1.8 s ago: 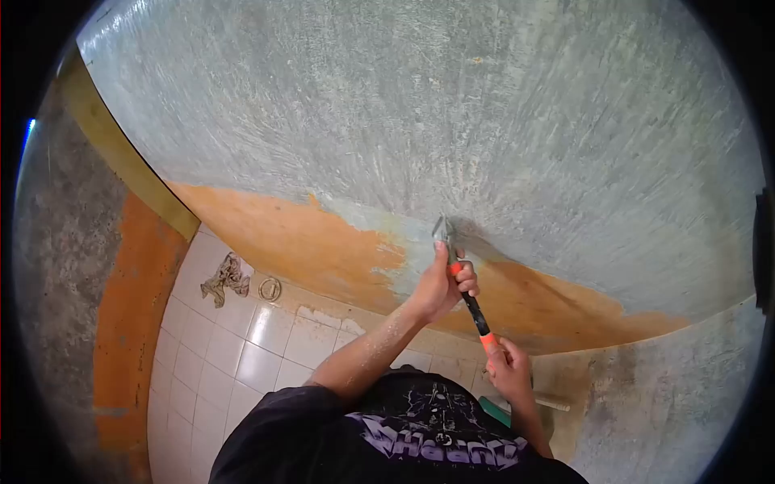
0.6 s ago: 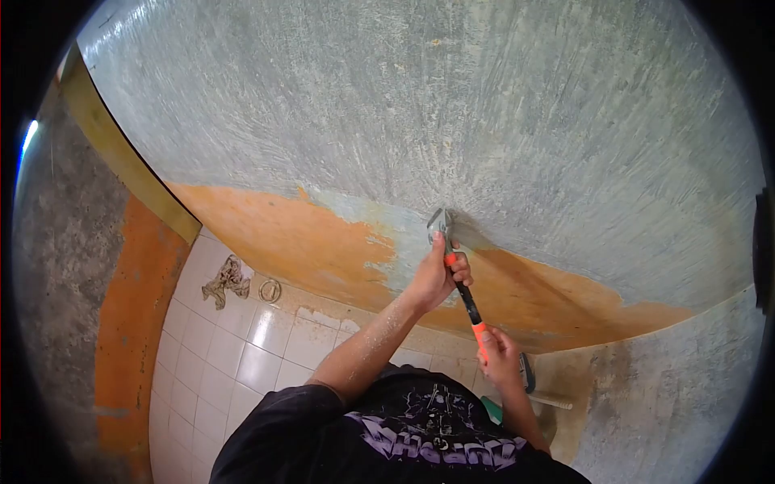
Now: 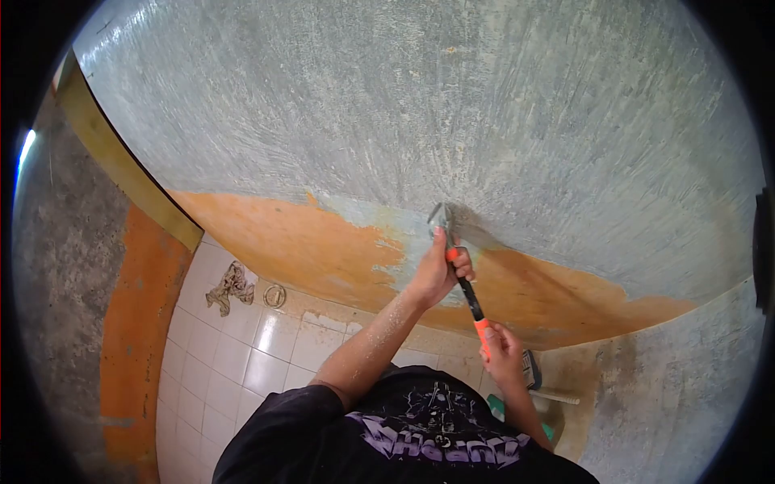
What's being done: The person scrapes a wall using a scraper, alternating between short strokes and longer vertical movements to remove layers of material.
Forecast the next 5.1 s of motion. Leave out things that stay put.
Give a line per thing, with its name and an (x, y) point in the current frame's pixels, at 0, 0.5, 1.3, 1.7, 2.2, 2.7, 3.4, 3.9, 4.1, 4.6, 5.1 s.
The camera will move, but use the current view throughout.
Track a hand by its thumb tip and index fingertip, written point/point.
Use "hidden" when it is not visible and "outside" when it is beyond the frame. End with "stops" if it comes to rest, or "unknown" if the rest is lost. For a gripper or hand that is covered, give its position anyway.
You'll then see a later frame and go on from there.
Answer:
scraper with orange and black handle: (464, 283) (459, 287) (457, 285) (460, 285) (432, 274) (436, 270) (470, 281) (449, 276) (434, 273) (427, 272) (442, 295)
left hand: (435, 226)/(460, 243) (433, 228)/(454, 250) (427, 226)/(451, 247) (426, 224)/(451, 245) (395, 217)/(423, 235) (397, 217)/(424, 233) (434, 231)/(460, 252) (407, 225)/(438, 240) (394, 219)/(423, 235) (389, 219)/(419, 234) (431, 237)/(446, 258)
right hand: (487, 330)/(481, 326) (476, 333)/(471, 329) (481, 330)/(477, 327) (481, 327)/(478, 322) (459, 320)/(463, 313) (469, 316)/(479, 307) (502, 327)/(511, 322) (481, 322)/(492, 312) (467, 316)/(476, 310) (457, 319)/(469, 311) (451, 340)/(445, 341)

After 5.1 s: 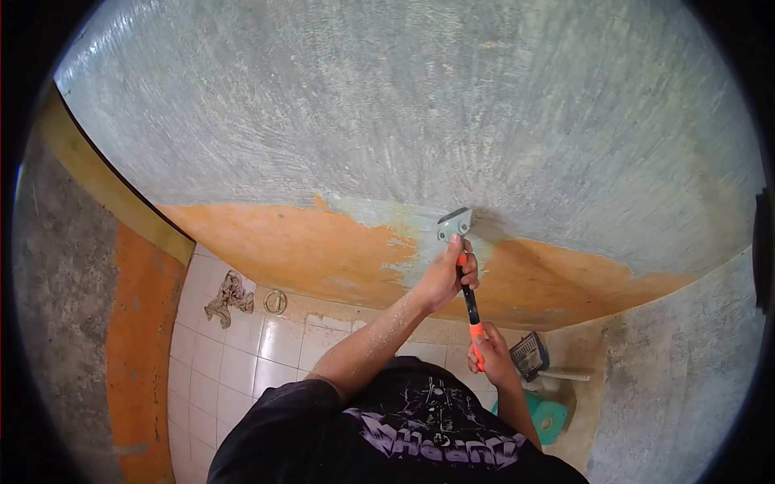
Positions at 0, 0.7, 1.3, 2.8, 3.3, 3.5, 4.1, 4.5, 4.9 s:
scraper with orange and black handle: (467, 290) (489, 290) (487, 284) (488, 280) stops
left hand: (453, 234)/(469, 253) (485, 236)/(493, 257) (478, 232)/(488, 253) (461, 225)/(481, 243) (462, 221)/(485, 240) (467, 223)/(491, 242) (462, 224)/(487, 239) (460, 223)/(488, 239) (455, 221)/(483, 237)
right hand: (479, 333)/(472, 335) (499, 323)/(484, 330) (493, 319)/(484, 329) (504, 317)/(497, 323) (511, 317)/(505, 323) (513, 320)/(507, 326) (517, 318)/(512, 324) stops

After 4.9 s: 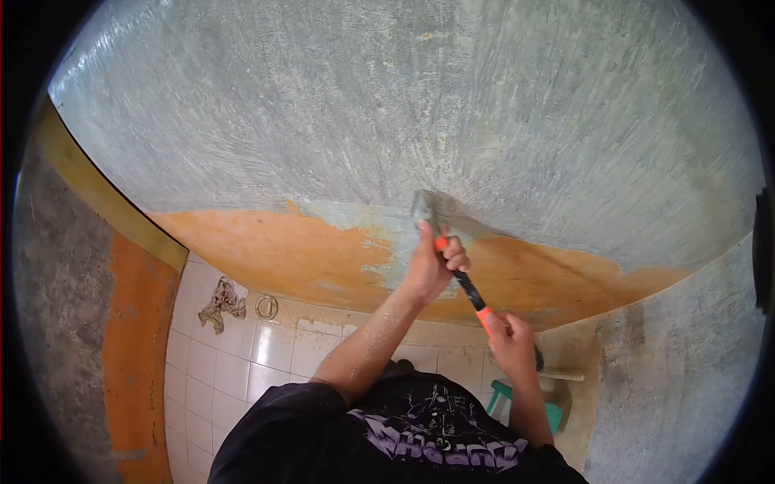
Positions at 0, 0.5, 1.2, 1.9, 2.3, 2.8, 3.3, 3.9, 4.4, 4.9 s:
scraper with orange and black handle: (460, 276) (460, 275) (446, 274) (437, 275) (436, 276) (446, 277) (429, 274) (440, 279) (436, 277) (447, 280)
left hand: (419, 220)/(448, 236) (418, 220)/(447, 234) (408, 219)/(437, 234) (400, 218)/(428, 232) (399, 220)/(428, 233) (410, 218)/(438, 235) (393, 215)/(420, 231) (408, 221)/(433, 240) (403, 218)/(426, 237) (421, 222)/(440, 243)
right hand: (489, 316)/(488, 325) (490, 317)/(487, 325) (479, 317)/(477, 325) (466, 320)/(467, 326) (468, 319)/(465, 326) (478, 320)/(473, 326) (460, 317)/(458, 324) (468, 322)/(466, 330) (466, 328)/(469, 321) (470, 327)/(464, 322)

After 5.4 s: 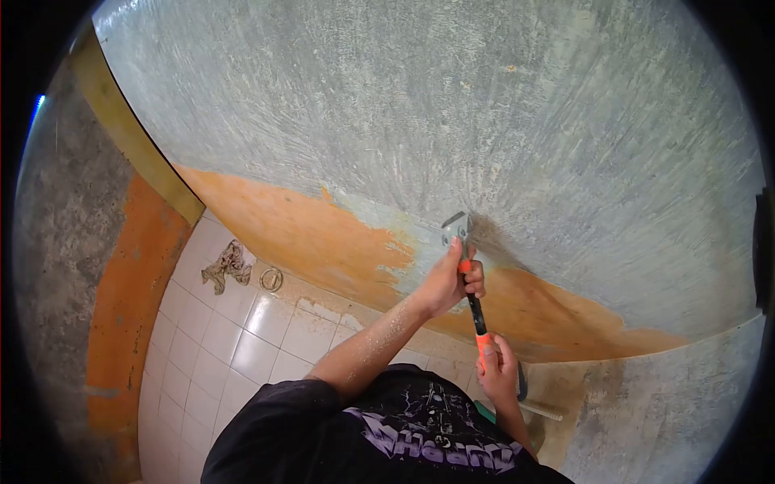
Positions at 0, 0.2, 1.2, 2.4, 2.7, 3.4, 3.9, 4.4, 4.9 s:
scraper with orange and black handle: (472, 296) (468, 296) (448, 291) (444, 294) (438, 292) (432, 290) (448, 298) (446, 297) (415, 279)
left hand: (450, 234)/(471, 257) (446, 235)/(468, 257) (421, 229)/(445, 252) (419, 231)/(444, 251) (413, 229)/(436, 249) (406, 229)/(432, 248) (428, 236)/(448, 260) (426, 237)/(447, 259) (383, 218)/(412, 237)
right hand: (485, 346)/(483, 336) (485, 344)/(483, 335) (464, 341)/(464, 334) (461, 342)/(456, 342) (457, 341)/(455, 340) (453, 339)/(450, 346) (467, 343)/(463, 352) (464, 344)/(459, 350) (438, 325)/(436, 331)

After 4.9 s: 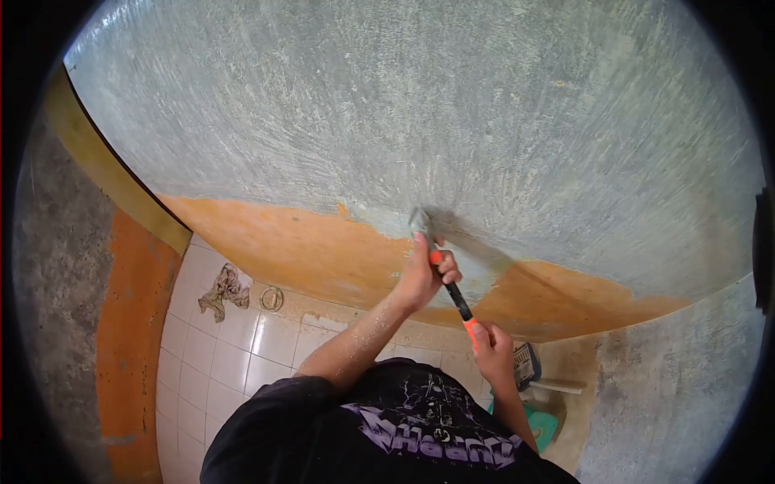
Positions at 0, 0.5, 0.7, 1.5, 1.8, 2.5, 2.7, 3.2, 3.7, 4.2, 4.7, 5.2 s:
scraper with orange and black handle: (451, 286) (474, 297) (472, 296) (474, 295) (461, 288) (460, 287) (454, 288) (463, 289) (444, 284) (448, 288) (445, 287) (438, 285)
left hand: (413, 229)/(444, 244) (447, 238)/(472, 257) (443, 238)/(468, 257) (443, 235)/(469, 254) (427, 230)/(455, 246) (432, 232)/(459, 250) (419, 230)/(448, 247) (430, 230)/(458, 248) (410, 228)/(438, 246) (416, 232)/(443, 250) (413, 230)/(441, 247) (406, 229)/(434, 244)
right hand: (477, 327)/(473, 332) (498, 338)/(492, 343) (493, 337)/(488, 344) (491, 336)/(491, 340) (481, 330)/(483, 335) (484, 332)/(485, 336) (473, 335)/(474, 338) (481, 334)/(481, 338) (470, 330)/(470, 334) (473, 334)/(472, 338) (464, 332)/(464, 337) (460, 328)/(459, 333)

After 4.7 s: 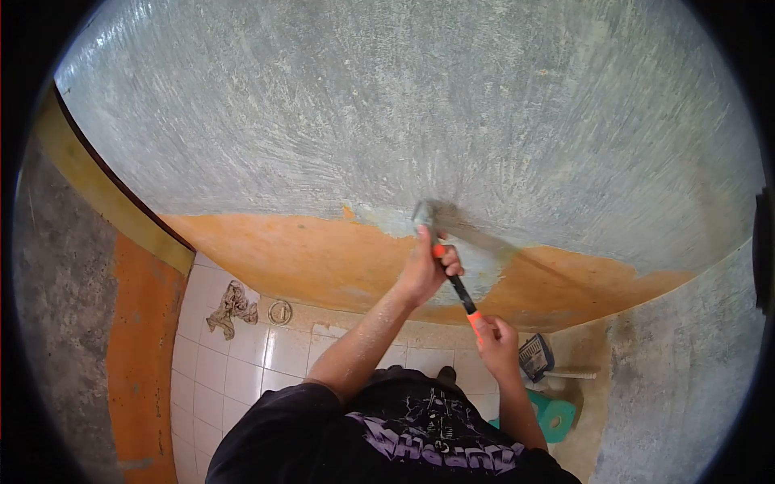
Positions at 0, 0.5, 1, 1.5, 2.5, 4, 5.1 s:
scraper with orange and black handle: (454, 278) (447, 277) (459, 279) (496, 286) (486, 285) (450, 270) (495, 287)
left hand: (418, 225)/(447, 240) (412, 224)/(440, 237) (427, 223)/(453, 236) (471, 232)/(492, 245) (464, 232)/(484, 243) (412, 224)/(443, 226) (471, 234)/(492, 247)
right hand: (476, 321)/(477, 326) (472, 317)/(471, 323) (483, 324)/(478, 322) (524, 330)/(508, 323) (506, 325)/(488, 322) (482, 310)/(469, 309) (511, 329)/(501, 324)

